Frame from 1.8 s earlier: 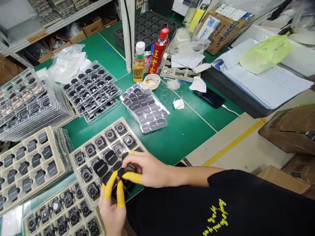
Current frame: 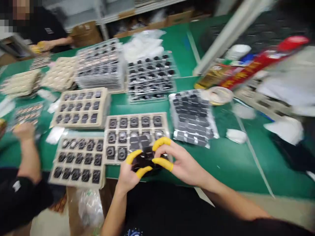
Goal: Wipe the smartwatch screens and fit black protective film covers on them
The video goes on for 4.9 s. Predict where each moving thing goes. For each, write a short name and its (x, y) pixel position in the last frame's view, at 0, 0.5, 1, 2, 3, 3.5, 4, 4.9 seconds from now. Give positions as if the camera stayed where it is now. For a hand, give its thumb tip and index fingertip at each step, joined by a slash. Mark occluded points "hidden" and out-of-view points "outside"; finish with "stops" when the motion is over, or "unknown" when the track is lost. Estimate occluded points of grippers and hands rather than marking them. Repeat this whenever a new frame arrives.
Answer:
black square smartwatch: (145, 161) (139, 162) (140, 161) (147, 157) (142, 161) (144, 157) stops
clear sheet of black film covers: (144, 151) (147, 153) (149, 154) (156, 154) (149, 151) (154, 159) (146, 143) (150, 153)
small white cleaning wipe: (237, 136) (237, 136) (237, 136) (213, 143) (144, 165) (154, 150) (144, 156) (153, 152)
left hand: (151, 168)/(143, 153) (143, 167)/(136, 152) (145, 164)/(137, 152) (153, 169)/(146, 149) (150, 170)/(150, 154) (148, 169)/(144, 148) stops
right hand: (154, 156)/(157, 160) (258, 87)/(259, 90) (258, 93)/(263, 94) (211, 140)/(218, 140) (148, 168)/(144, 167) (162, 150)/(154, 150) (149, 155)/(147, 157) (160, 149)/(153, 151)

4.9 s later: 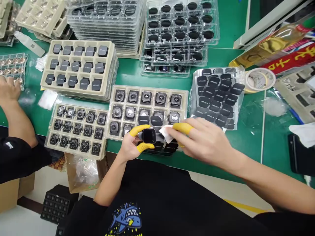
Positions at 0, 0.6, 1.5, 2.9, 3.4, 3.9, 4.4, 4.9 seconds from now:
clear sheet of black film covers: (160, 134) (160, 139) (158, 124) (162, 144) (157, 128) (160, 130) (163, 132) (161, 144)
small white cleaning wipe: (166, 134) (159, 129) (158, 140) (160, 129) (150, 145) (155, 147) (164, 149) (160, 135)
left hand: (154, 148)/(151, 128) (154, 148)/(150, 128) (156, 155)/(152, 130) (153, 152)/(150, 130) stops
right hand: (177, 131)/(166, 132) (166, 129)/(161, 129) (167, 142)/(158, 142) (170, 131)/(159, 130) (157, 149)/(150, 148) (163, 151)/(153, 152) (175, 149)/(165, 147) (170, 135)/(156, 133)

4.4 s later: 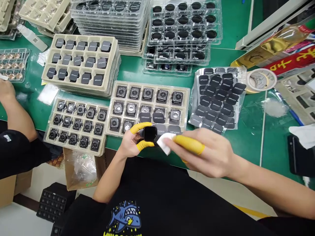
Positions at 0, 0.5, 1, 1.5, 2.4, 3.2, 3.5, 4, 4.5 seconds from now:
black square smartwatch: (150, 134) (150, 135) (149, 136) (153, 151) (154, 158) (160, 152) (158, 150) (163, 150) (161, 149)
clear sheet of black film covers: (164, 128) (162, 140) (159, 125) (167, 136) (175, 143) (179, 142) (176, 144) stops
small white cleaning wipe: (165, 143) (160, 128) (152, 142) (233, 131) (261, 147) stops
black protective film cover: hidden hidden hidden hidden (175, 151) (176, 137) (173, 138) (175, 140) (175, 140)
left hand: (154, 148)/(151, 125) (155, 148)/(152, 127) (155, 149)/(155, 129) (155, 167)/(152, 140) (156, 175)/(152, 145) (163, 167)/(159, 139) (162, 165)/(157, 140) (165, 163)/(164, 139) (164, 161)/(163, 137)
right hand: (176, 144)/(166, 142) (172, 130)/(157, 129) (159, 144)/(145, 145) (243, 136)/(242, 127) (193, 144)/(191, 126) (178, 144)/(183, 128) (182, 141)/(179, 136) (176, 147)/(176, 143) (173, 150)/(174, 147)

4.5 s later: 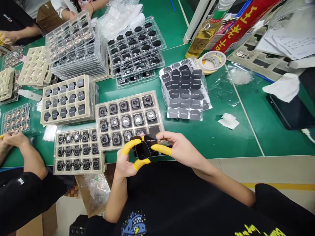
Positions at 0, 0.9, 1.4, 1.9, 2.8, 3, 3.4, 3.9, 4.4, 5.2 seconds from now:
black square smartwatch: (142, 151) (148, 144) (142, 140) (134, 138) (131, 146) (136, 151) (140, 160) (140, 154) (140, 146) (141, 146)
clear sheet of black film covers: (151, 145) (161, 146) (152, 143) (155, 142) (146, 139) (150, 144) (151, 151) (152, 151) (154, 146) (160, 151)
black protective film cover: (151, 140) (159, 136) (150, 131) (146, 134) (143, 134) (147, 139) (150, 145) (149, 144) (151, 138) (154, 143)
left hand: (148, 161)/(140, 140) (150, 164)/(150, 135) (144, 155)/(144, 132) (139, 150)/(135, 130) (141, 155)/(125, 136) (145, 162)/(128, 141) (148, 170)/(133, 149) (146, 164)/(134, 146) (148, 157)/(136, 138) (149, 155)/(138, 137)
right hand: (148, 149)/(153, 146) (158, 149)/(157, 141) unknown

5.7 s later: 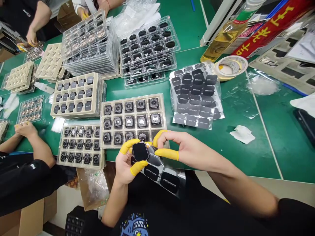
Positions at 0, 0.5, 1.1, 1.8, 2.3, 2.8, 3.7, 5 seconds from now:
black square smartwatch: (140, 151) (142, 145) (148, 145) (148, 147) (147, 147) (147, 148) (146, 148) (133, 148)
clear sheet of black film covers: (160, 170) (154, 149) (158, 161) (158, 164) (158, 164) (159, 165) (157, 166) (141, 164)
black protective film cover: (154, 155) (154, 141) (160, 145) (144, 146) (145, 147) (147, 149) (145, 149) (133, 148)
left hand: (147, 164)/(139, 142) (149, 152)/(139, 137) (154, 160)/(146, 136) (152, 161)/(147, 137) (151, 161)/(145, 137) (151, 161)/(145, 138) (151, 160)/(145, 138) (140, 157)/(133, 140)
right hand: (152, 152)/(161, 152) (161, 135)/(156, 140) (162, 139)/(171, 141) (139, 141)/(151, 144) (143, 142)/(150, 144) (143, 142)/(150, 145) (146, 140)/(149, 141) (131, 139)/(137, 146)

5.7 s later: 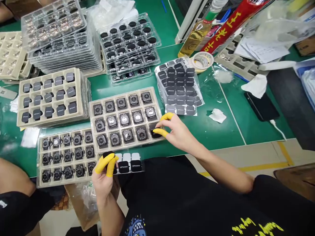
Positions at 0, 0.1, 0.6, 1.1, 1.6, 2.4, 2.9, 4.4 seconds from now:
clear sheet of black film covers: (125, 163) (121, 162) (128, 154) (132, 154) (138, 157) (154, 164) (153, 157) hidden
black square smartwatch: (151, 113) (151, 113) (151, 114) (151, 115) (142, 156) (151, 170) (157, 162) hidden
left hand: (115, 161)/(112, 156) (111, 161)/(109, 157) (116, 155)/(116, 151) (121, 155)/(127, 150) (145, 163)/(137, 149) (163, 173)/(151, 150) (172, 171)/(155, 148) unknown
right hand: (155, 130)/(156, 129) (155, 126)/(156, 122) (149, 117)/(149, 113) (152, 118)/(152, 114) (138, 156)/(138, 149) (149, 167)/(151, 161) (164, 157)/(163, 163) unknown

